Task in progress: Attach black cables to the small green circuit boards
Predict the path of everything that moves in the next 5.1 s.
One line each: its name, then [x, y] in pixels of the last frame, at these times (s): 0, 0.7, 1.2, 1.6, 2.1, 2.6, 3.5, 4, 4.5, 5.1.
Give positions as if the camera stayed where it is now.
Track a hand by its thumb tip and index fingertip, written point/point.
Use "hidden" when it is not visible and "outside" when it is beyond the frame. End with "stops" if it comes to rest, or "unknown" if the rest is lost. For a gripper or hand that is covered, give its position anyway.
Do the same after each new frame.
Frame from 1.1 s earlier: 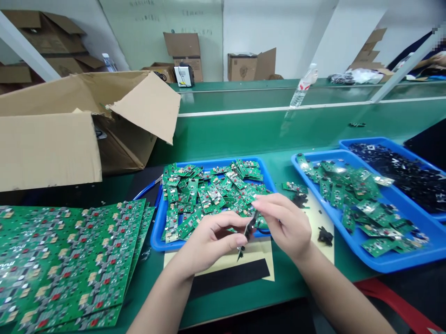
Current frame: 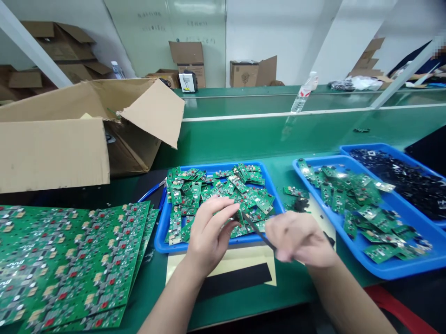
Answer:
small green circuit board: [240, 215] [245, 218] [247, 219] [246, 219] [246, 219] [253, 225] [250, 218] [377, 182] hidden hidden
thin black cable strip: [268, 241] [291, 263] [300, 242] [305, 247] [297, 246] [286, 254] [268, 188] [344, 180] [308, 182] [265, 186]
left hand: [234, 218]/[240, 207] [233, 221]/[244, 216] [236, 222]/[248, 210] [231, 224]/[245, 215] [234, 221]/[244, 212] [249, 232]/[261, 222] [250, 224]/[252, 216] [224, 213]/[221, 201] [228, 217]/[235, 217] [248, 226]/[247, 215]
right hand: [279, 244]/[266, 253] [256, 227]/[261, 246] [251, 225]/[259, 239] [257, 220]/[262, 235] [251, 225]/[260, 240] [254, 238]/[268, 244] [254, 213]/[248, 182] [350, 182]/[367, 166] unknown

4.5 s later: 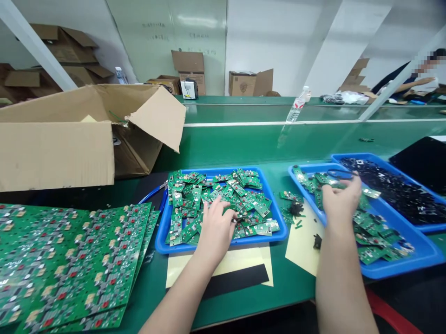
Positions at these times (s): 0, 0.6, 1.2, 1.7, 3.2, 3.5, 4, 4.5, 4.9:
small green circuit board: hidden [244, 218] [219, 207] [230, 219] [240, 219] [242, 221] [242, 222] [236, 224] [243, 224]
thin black cable strip: [305, 188] [264, 190] [274, 207] [264, 241] [259, 256] [262, 258] [264, 257] [251, 232] [258, 235]
left hand: [229, 220]/[236, 220] [249, 228]/[248, 218] [234, 213]/[232, 211] [248, 226]/[239, 229] [243, 220]/[252, 218] [243, 223]/[255, 217] [243, 218]/[255, 222] [240, 209]/[242, 224] [252, 224]/[244, 247]

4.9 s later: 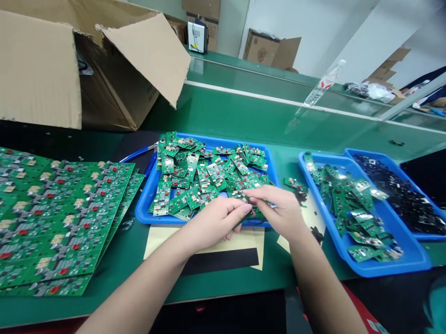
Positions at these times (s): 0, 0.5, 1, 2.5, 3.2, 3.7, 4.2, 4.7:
small green circuit board: [242, 204] [240, 186] [242, 197] [243, 209] [249, 195] [252, 194] [253, 200] [254, 199]
thin black cable strip: [258, 219] [253, 158] [269, 188] [267, 196] [268, 179] [288, 193] [274, 229] [286, 232]
left hand: [253, 205]/[238, 229] [242, 196]/[249, 174] [246, 202]/[251, 185] [256, 206]/[261, 191] [244, 201]/[256, 189] [245, 203]/[258, 184] [240, 200]/[252, 189] [249, 209]/[261, 190]
right hand: [253, 196]/[241, 195] [267, 189]/[263, 183] [259, 201]/[252, 202] [260, 194]/[258, 184] [292, 185]/[282, 195] [262, 207]/[257, 205] [268, 200]/[253, 210] [259, 210]/[258, 227]

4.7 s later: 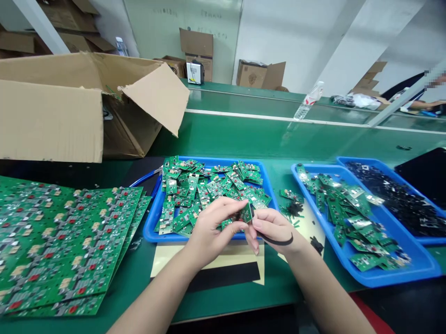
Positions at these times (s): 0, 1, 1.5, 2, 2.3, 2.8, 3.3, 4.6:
small green circuit board: [247, 213] [243, 226] hidden hidden hidden hidden hidden hidden
small green circuit board: hidden hidden hidden hidden [201, 190] [219, 195] [233, 213] [216, 203]
thin black cable strip: [277, 241] [260, 177] [322, 166] [342, 179] [271, 169] [236, 174] [241, 183] [234, 198]
left hand: [244, 222]/[252, 204] [249, 217]/[255, 216] [219, 201]/[221, 189] [220, 209]/[221, 195] [205, 187]/[212, 199] [213, 191]/[212, 188] [237, 228]/[229, 219] [233, 208]/[223, 216]
right hand: [251, 223]/[253, 239] [256, 209]/[265, 172] [307, 185]/[330, 170] [308, 182]/[347, 176] [264, 187]/[278, 165] [229, 201]/[243, 170] [242, 213]/[240, 177] [237, 209]/[229, 185]

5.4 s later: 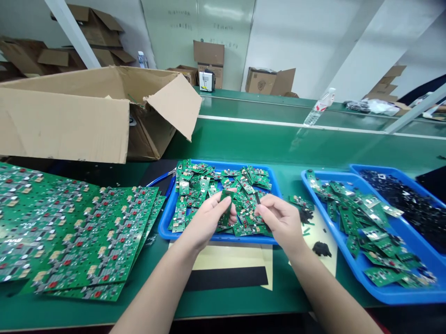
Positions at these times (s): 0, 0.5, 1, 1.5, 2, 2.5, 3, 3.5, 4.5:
small green circuit board: [226, 204] [238, 215] [238, 217] [237, 213] [245, 216] [245, 204] [249, 207] [242, 198] [245, 203]
thin black cable strip: [258, 199] [247, 211] [246, 211] [250, 203] [249, 206] [248, 198] [252, 199] [248, 208] [250, 214]
left hand: [238, 199]/[240, 203] [245, 213]/[256, 207] [247, 210]/[251, 219] [245, 204]/[240, 224] [252, 211]/[242, 233] [247, 210]/[253, 212] [251, 217]/[254, 201] [236, 207]/[243, 191] [241, 209]/[245, 195]
right hand: [256, 207]/[259, 218] [247, 217]/[251, 230] [249, 215]/[251, 229] [253, 204]/[255, 188] [255, 205]/[244, 203] [258, 203]/[254, 206] [256, 207]/[254, 212] [258, 200]/[251, 213] [251, 212]/[255, 218]

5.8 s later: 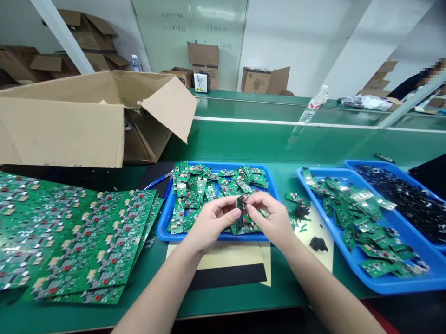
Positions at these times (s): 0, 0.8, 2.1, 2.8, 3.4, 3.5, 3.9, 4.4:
small green circuit board: [239, 213] [246, 212] [246, 206] [246, 208] [238, 206] [229, 199] [252, 206] hidden
left hand: [246, 212]/[247, 201] [248, 221]/[250, 207] [237, 209]/[246, 198] [243, 214]/[250, 201] [240, 208]/[240, 194] [237, 203]/[238, 194] [250, 210]/[251, 205] [253, 211]/[251, 207]
right hand: [248, 206]/[248, 211] [252, 203]/[252, 210] [251, 202]/[253, 211] [250, 214]/[257, 221] [245, 213]/[249, 210] [251, 205]/[255, 189] [264, 194]/[266, 174] [342, 198]/[357, 183]

